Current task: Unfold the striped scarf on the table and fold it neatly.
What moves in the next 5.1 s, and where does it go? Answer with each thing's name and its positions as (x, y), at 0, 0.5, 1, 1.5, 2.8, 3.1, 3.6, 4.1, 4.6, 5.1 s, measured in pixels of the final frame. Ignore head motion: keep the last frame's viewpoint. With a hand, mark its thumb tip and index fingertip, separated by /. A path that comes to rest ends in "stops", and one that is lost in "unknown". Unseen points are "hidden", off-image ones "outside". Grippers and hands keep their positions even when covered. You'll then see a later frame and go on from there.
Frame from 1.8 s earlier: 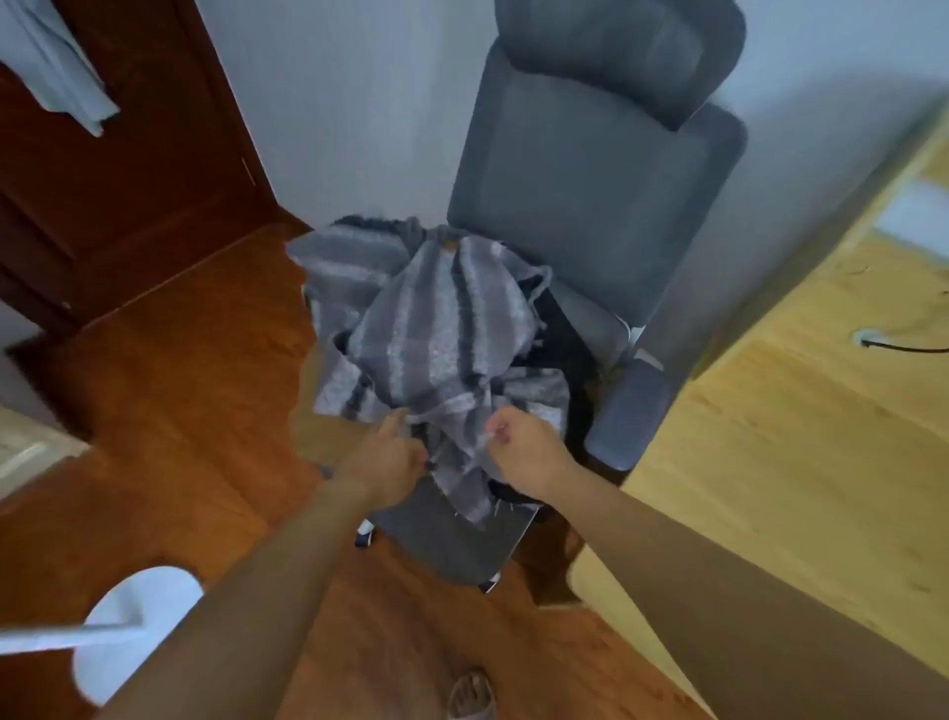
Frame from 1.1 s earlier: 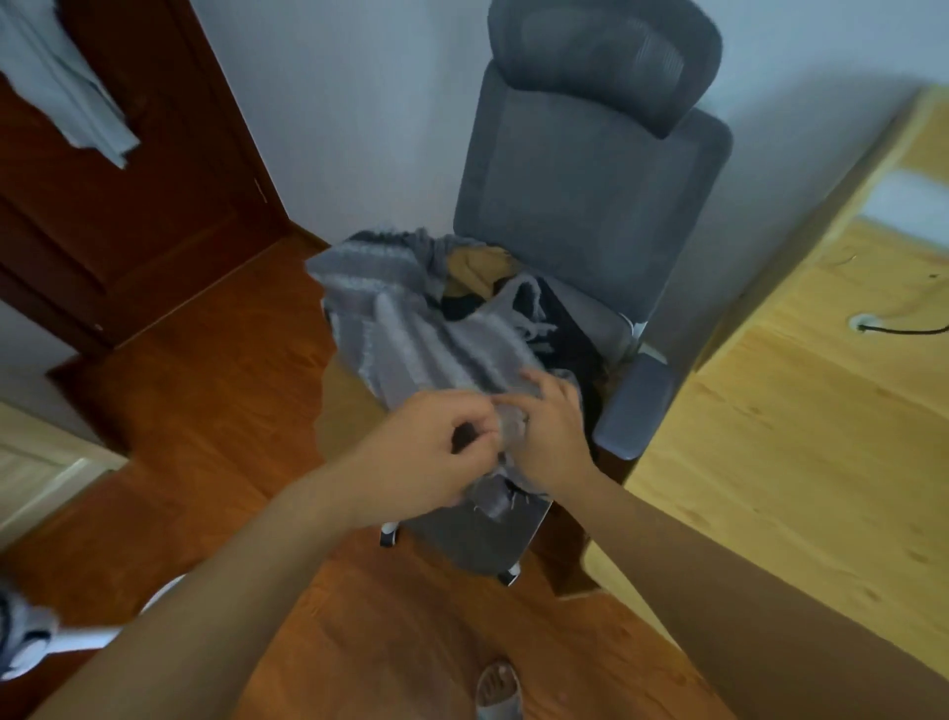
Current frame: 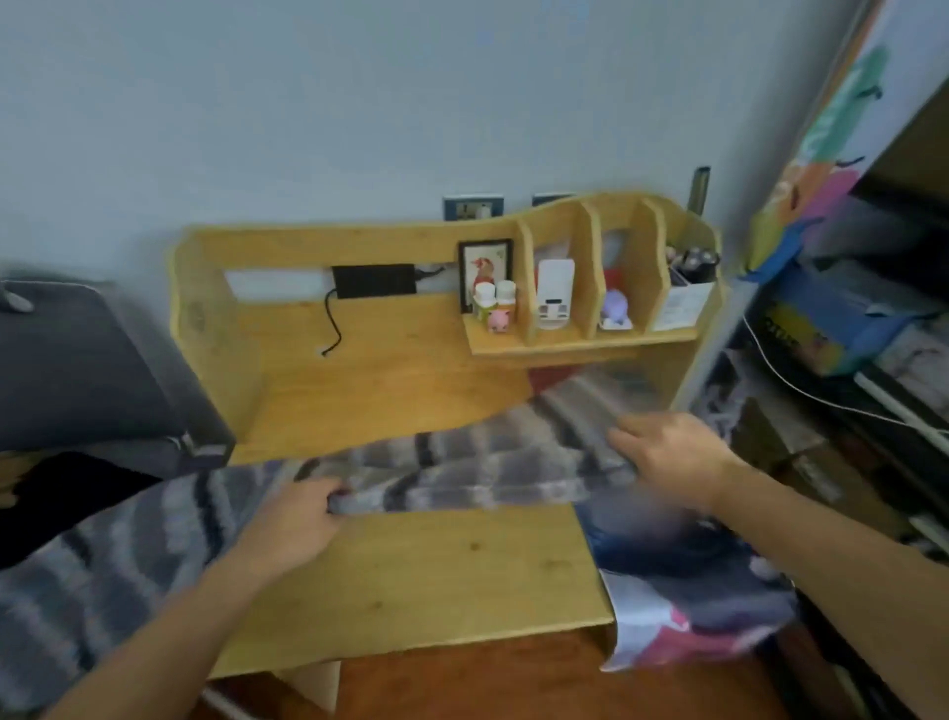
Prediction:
gray striped scarf: (252, 505) (359, 543) (410, 547) (449, 578) (342, 568) (351, 539) (409, 526) (473, 538) (456, 541) (262, 540)
left hand: (340, 504)/(351, 504) (386, 653)/(386, 624) (430, 623)/(436, 590) (434, 557)/(432, 546) (254, 514)/(248, 499) (197, 439)/(187, 447) (378, 496)/(365, 470) (453, 495)/(433, 471) (508, 483)/(480, 457) (85, 712)/(85, 716)
right hand: (633, 471)/(629, 454) (635, 545)/(634, 529) (638, 499)/(624, 457) (636, 497)/(628, 473) (525, 462)/(533, 464) (537, 436)/(540, 434) (556, 472)/(560, 446) (604, 457)/(618, 442) (562, 478)/(569, 463) (325, 561)/(331, 532)

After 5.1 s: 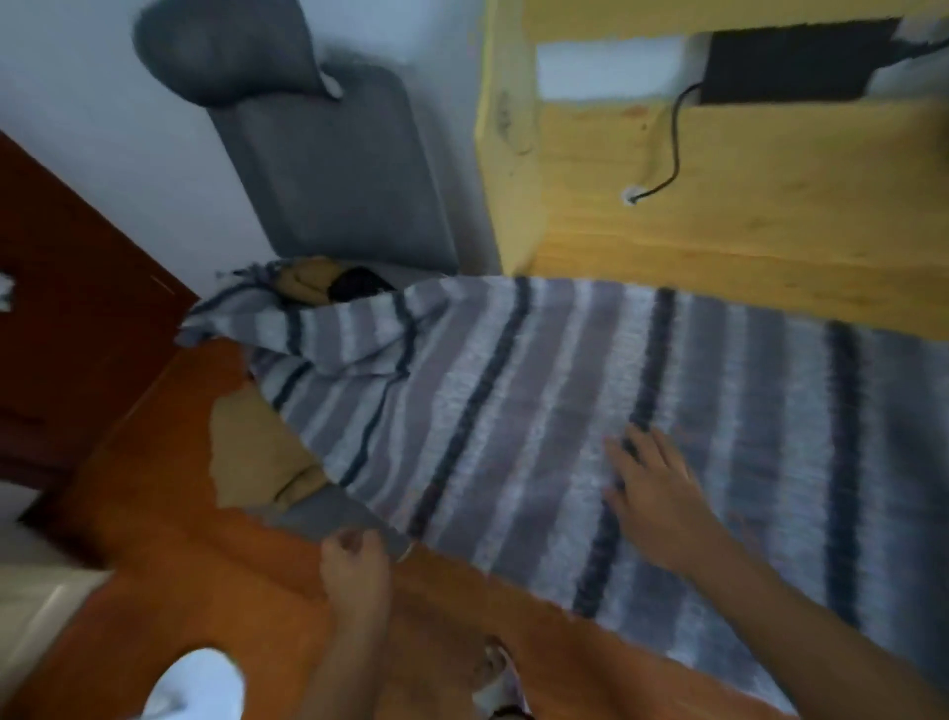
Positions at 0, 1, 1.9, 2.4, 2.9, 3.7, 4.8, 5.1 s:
gray striped scarf: (534, 430) (696, 374) outside (833, 518) (810, 498) (852, 502) (850, 530) (711, 498)
left hand: (371, 534)/(370, 535) (769, 498)/(744, 492) (498, 471)/(510, 443) (632, 345)/(659, 305) (629, 329)/(639, 301) (601, 529)/(587, 465) (404, 490)/(412, 459) (389, 508)/(374, 452)
right hand: (607, 489)/(612, 451) outside/(867, 442) outside outside outside (851, 553)/(849, 517) outside (780, 649)/(777, 577)

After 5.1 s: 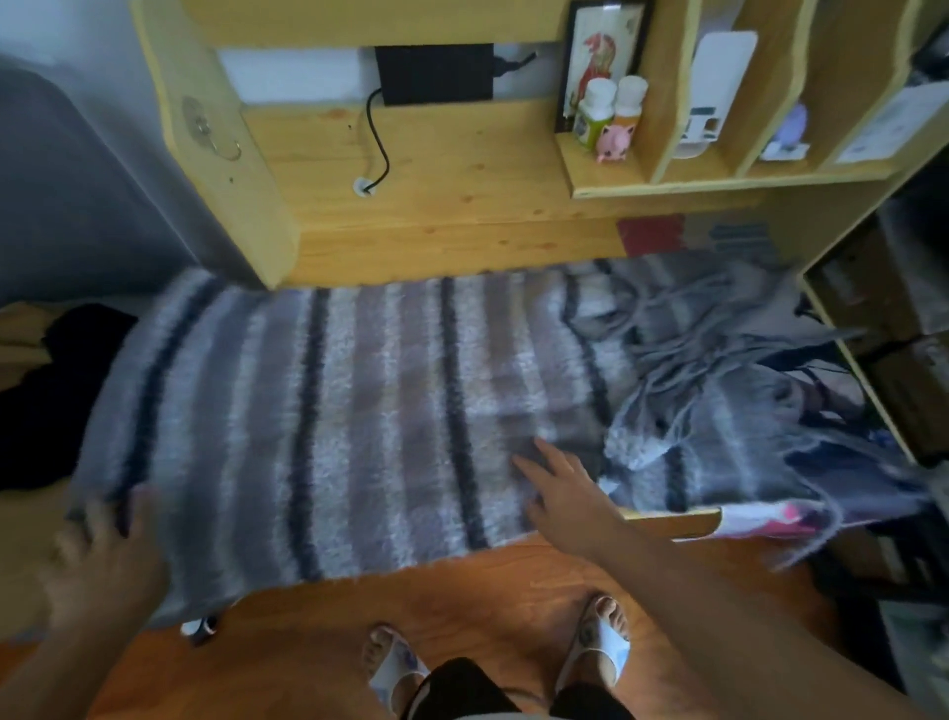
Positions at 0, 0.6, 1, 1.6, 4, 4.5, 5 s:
gray striped scarf: (474, 416) (473, 411) (460, 395) (504, 393) (496, 391) (500, 396) (516, 428)
left hand: (198, 545)/(161, 498) (484, 520)/(471, 474) (474, 554)/(449, 488) (447, 514)/(433, 455) unknown
right hand: (530, 497)/(522, 452) (707, 471)/(706, 480) (708, 313)/(718, 308) (858, 438)/(864, 426) (753, 473)/(763, 487) (769, 445)/(787, 451) (654, 502)/(683, 477)

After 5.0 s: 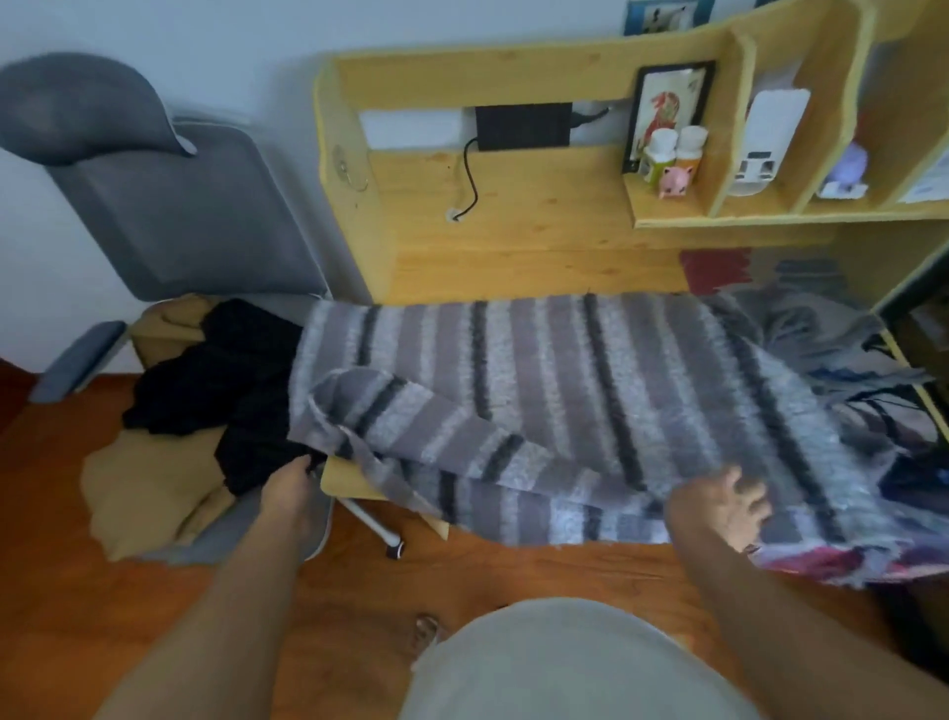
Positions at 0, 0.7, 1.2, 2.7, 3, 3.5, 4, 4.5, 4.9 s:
gray striped scarf: (571, 416) (534, 408) (556, 422) (562, 416) (625, 415) (596, 422) (626, 419) (636, 402) (631, 406)
left hand: (307, 460)/(321, 465) (212, 496)/(225, 507) (235, 532)/(247, 516) (400, 430)/(404, 400) (504, 398)/(496, 367) (567, 497)/(547, 455) (611, 416)/(580, 384) stops
right hand: (695, 497)/(726, 479) (540, 511)/(571, 450) (598, 583)/(607, 572) (455, 385)/(443, 376) (567, 393)/(550, 392) (710, 412)/(704, 422) (726, 336)/(737, 332) (791, 298)/(793, 291) (757, 351)/(752, 329)

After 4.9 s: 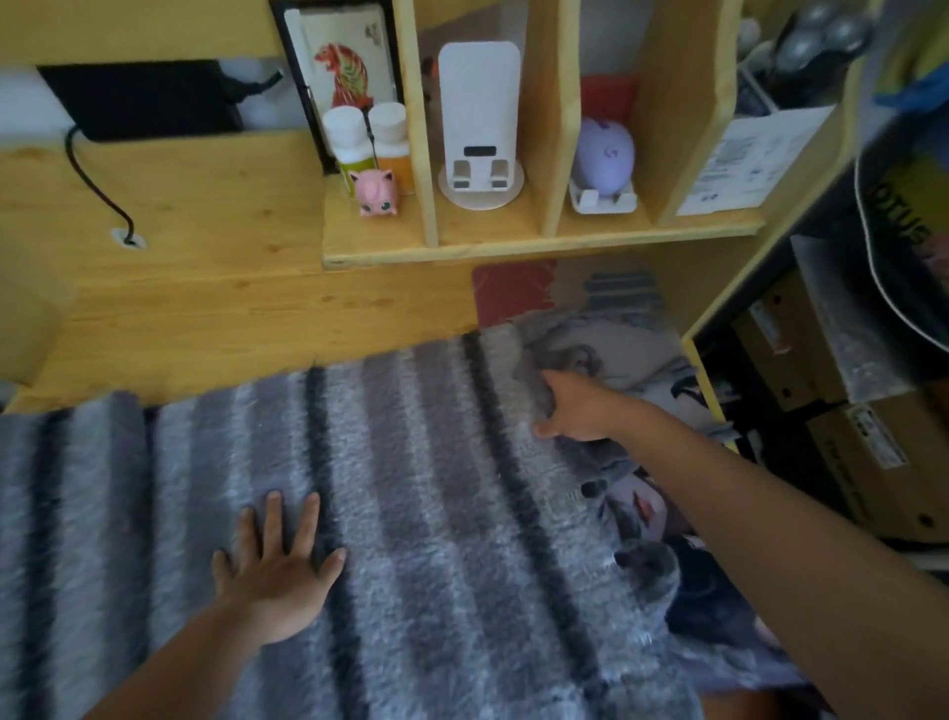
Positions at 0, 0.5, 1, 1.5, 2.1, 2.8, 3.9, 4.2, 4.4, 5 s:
gray striped scarf: (363, 527) (362, 540) (357, 555) (334, 581) (256, 596) outside outside outside outside (155, 499)
left hand: (343, 542)/(309, 493) (344, 542)/(307, 494) (245, 649)/(195, 571) (109, 630)/(146, 539) (32, 610)/outside unknown
right hand: (533, 424)/(538, 383) (561, 380)/(549, 374) (462, 518)/(476, 458) (477, 672)/(527, 682) (383, 497)/(382, 509) unknown

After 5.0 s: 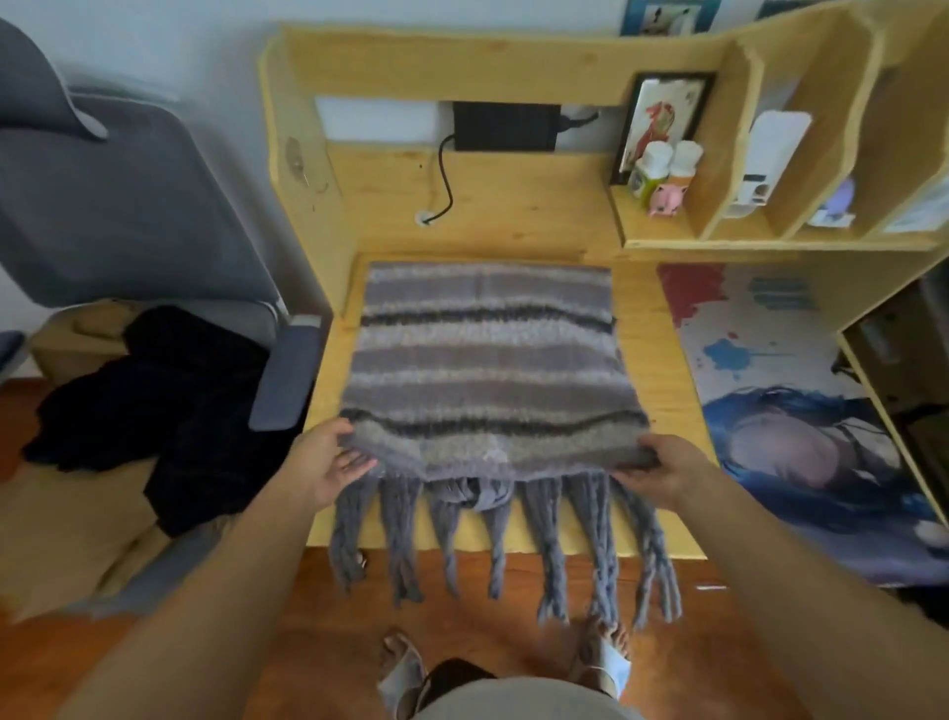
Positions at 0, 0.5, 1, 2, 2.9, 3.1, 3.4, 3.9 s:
gray striped scarf: (489, 393) (491, 396) (487, 383) (487, 384) (494, 419) (495, 423) (503, 435) (508, 380)
left hand: (353, 431)/(349, 424) (316, 400)/(312, 386) (460, 466)/(454, 476) (400, 553)/(390, 571) (348, 464)/(338, 477) (356, 457)/(350, 458) (341, 479)/(354, 469) (319, 344)/(323, 338)
right hand: (629, 439)/(621, 444) (636, 398)/(627, 399) (487, 495)/(510, 497) (565, 517)/(560, 532) (629, 502)/(642, 530) (634, 507)/(638, 513) (659, 472)/(654, 463) (699, 332)/(694, 325)

